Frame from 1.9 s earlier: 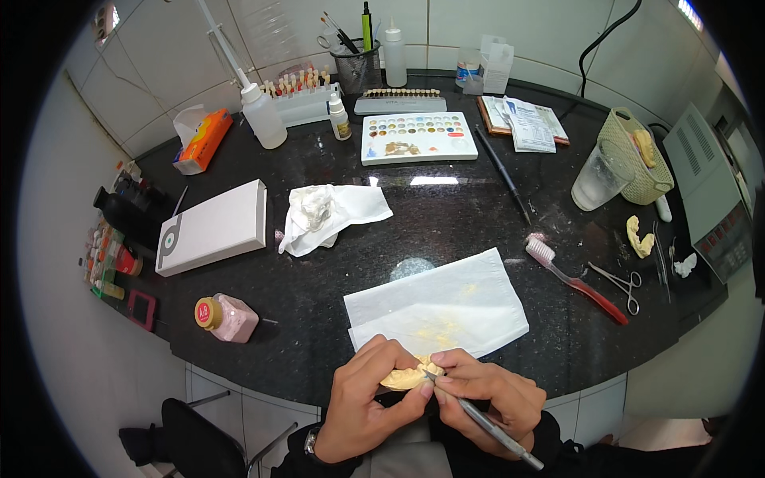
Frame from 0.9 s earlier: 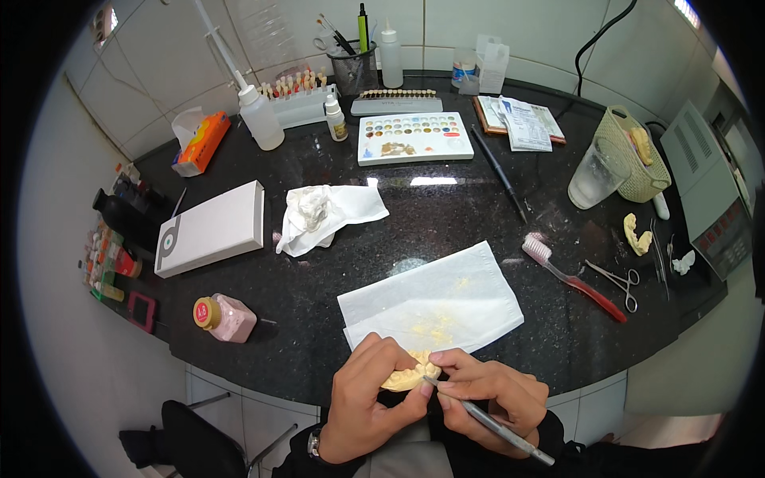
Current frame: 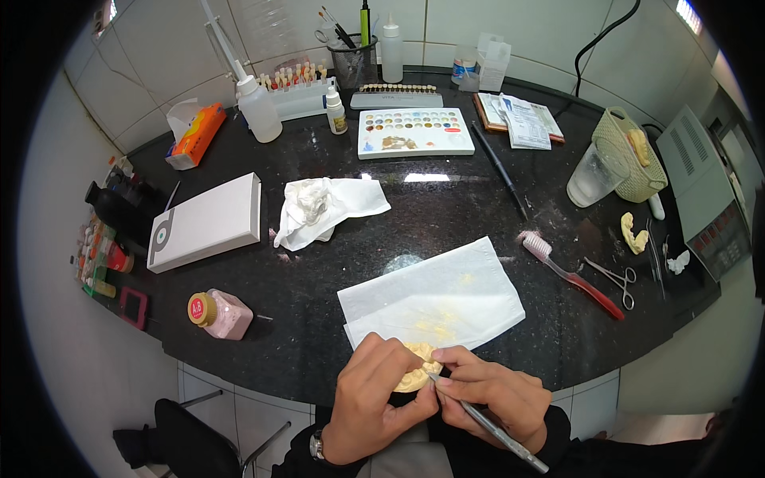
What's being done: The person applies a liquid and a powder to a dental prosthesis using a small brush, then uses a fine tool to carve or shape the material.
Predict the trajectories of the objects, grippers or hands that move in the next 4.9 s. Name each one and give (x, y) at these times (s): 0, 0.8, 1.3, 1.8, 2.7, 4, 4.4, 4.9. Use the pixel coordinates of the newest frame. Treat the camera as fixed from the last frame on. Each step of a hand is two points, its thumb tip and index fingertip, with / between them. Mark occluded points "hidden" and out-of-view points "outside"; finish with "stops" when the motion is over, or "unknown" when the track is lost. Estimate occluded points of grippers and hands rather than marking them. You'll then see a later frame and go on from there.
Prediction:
metal carving knife: (491, 428) (481, 424) (501, 413) (484, 422) (491, 411) stops

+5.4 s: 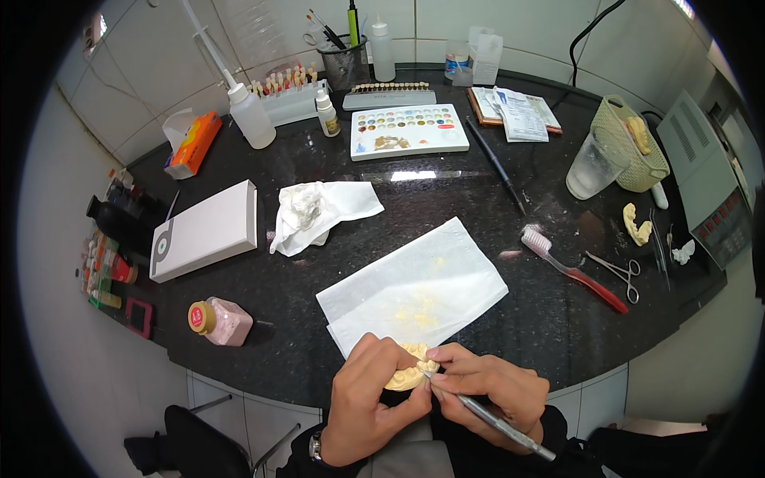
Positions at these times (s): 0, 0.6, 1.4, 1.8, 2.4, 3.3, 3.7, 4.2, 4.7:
yellow plaster dental cast: (410, 374) (410, 374) (414, 372) (426, 372) (421, 371) (401, 352) (440, 305) (520, 310) (515, 394)
metal carving knife: (491, 419) (489, 418) (500, 411) (503, 419) (497, 414) (493, 373) (504, 335) (576, 355) (590, 374)
flat white paper towel: (411, 289) (411, 289) (411, 289) (411, 289) (411, 289) (411, 289) (411, 289) (410, 296) (425, 308)
left hand: (427, 383)/(411, 368) (427, 382)/(410, 368) (433, 382)/(414, 366) (441, 385)/(423, 367) (437, 382)/(422, 363) (414, 366)/(405, 344) (375, 355)/(357, 309) (385, 354)/(348, 304) (476, 423)/(465, 368)
right hand: (433, 390)/(439, 374) (434, 388)/(441, 371) (441, 387)/(450, 369) (447, 392)/(454, 377) (446, 380)/(450, 361) (433, 363)/(429, 323) (457, 326)/(447, 291) (525, 326)/(539, 295) (542, 386)/(527, 354)

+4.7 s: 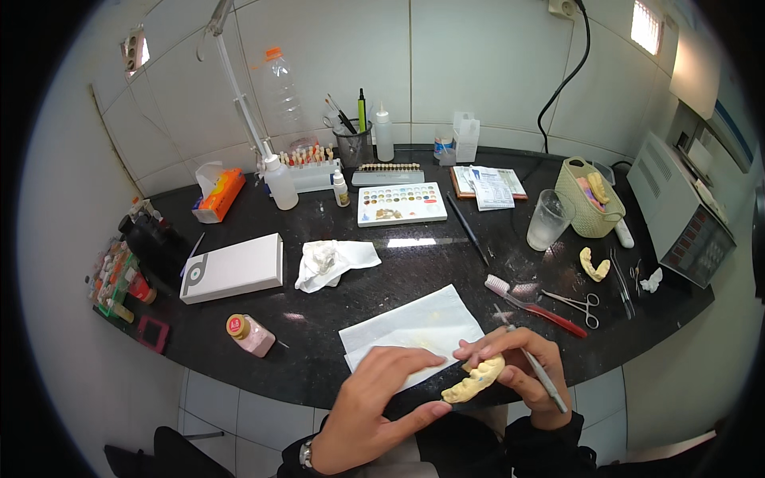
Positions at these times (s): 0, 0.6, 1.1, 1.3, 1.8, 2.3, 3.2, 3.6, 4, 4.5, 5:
yellow plaster dental cast: (476, 380) (432, 357) (414, 358) (416, 353) (408, 350) (417, 349) (391, 376) (393, 369) (395, 380) (402, 386) (399, 390)
metal carving knife: (534, 363) (555, 332) (536, 380) (533, 386) (559, 340) (478, 389) (458, 388) (485, 360) (485, 373) (473, 380) (468, 381)
red toothbrush: (535, 310) (526, 300) (472, 362) (463, 373) (526, 295) stops
left hand: (448, 405)/(438, 361) (420, 372)/(420, 361) (415, 371)/(408, 363) (409, 370)/(403, 363) (404, 382)/(398, 354) (405, 411)/(367, 370) (387, 372)/(398, 364) (385, 359)/(397, 354) (403, 387)/(399, 360) (408, 397)/(408, 367) (406, 402)/(408, 370)
right hand: (497, 374)/(481, 349) (545, 312)/(549, 302) (504, 367)/(496, 349) (504, 364)/(497, 345) (546, 303)/(551, 281) (432, 373)/(433, 325) (408, 397)/(422, 336) (469, 350)/(453, 355) (450, 373)/(452, 366) (435, 388)/(441, 382) (429, 388)/(434, 384)

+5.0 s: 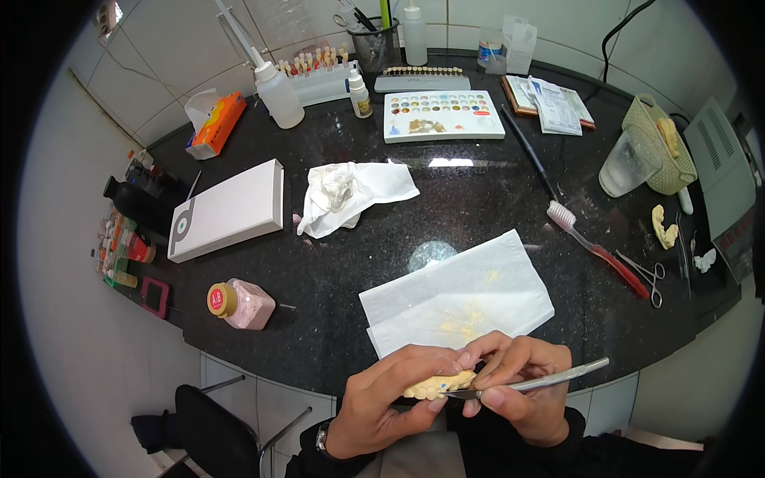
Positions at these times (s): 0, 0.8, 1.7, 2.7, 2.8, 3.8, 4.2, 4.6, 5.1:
metal carving knife: (532, 384) (529, 394) (541, 400) (537, 402) (538, 402) (539, 406) stops
right hand: (480, 389)/(487, 383) (478, 401)/(485, 391) (478, 407)/(489, 393) (485, 409)/(489, 399) (485, 408)/(490, 397) (481, 416)/(485, 399) stops

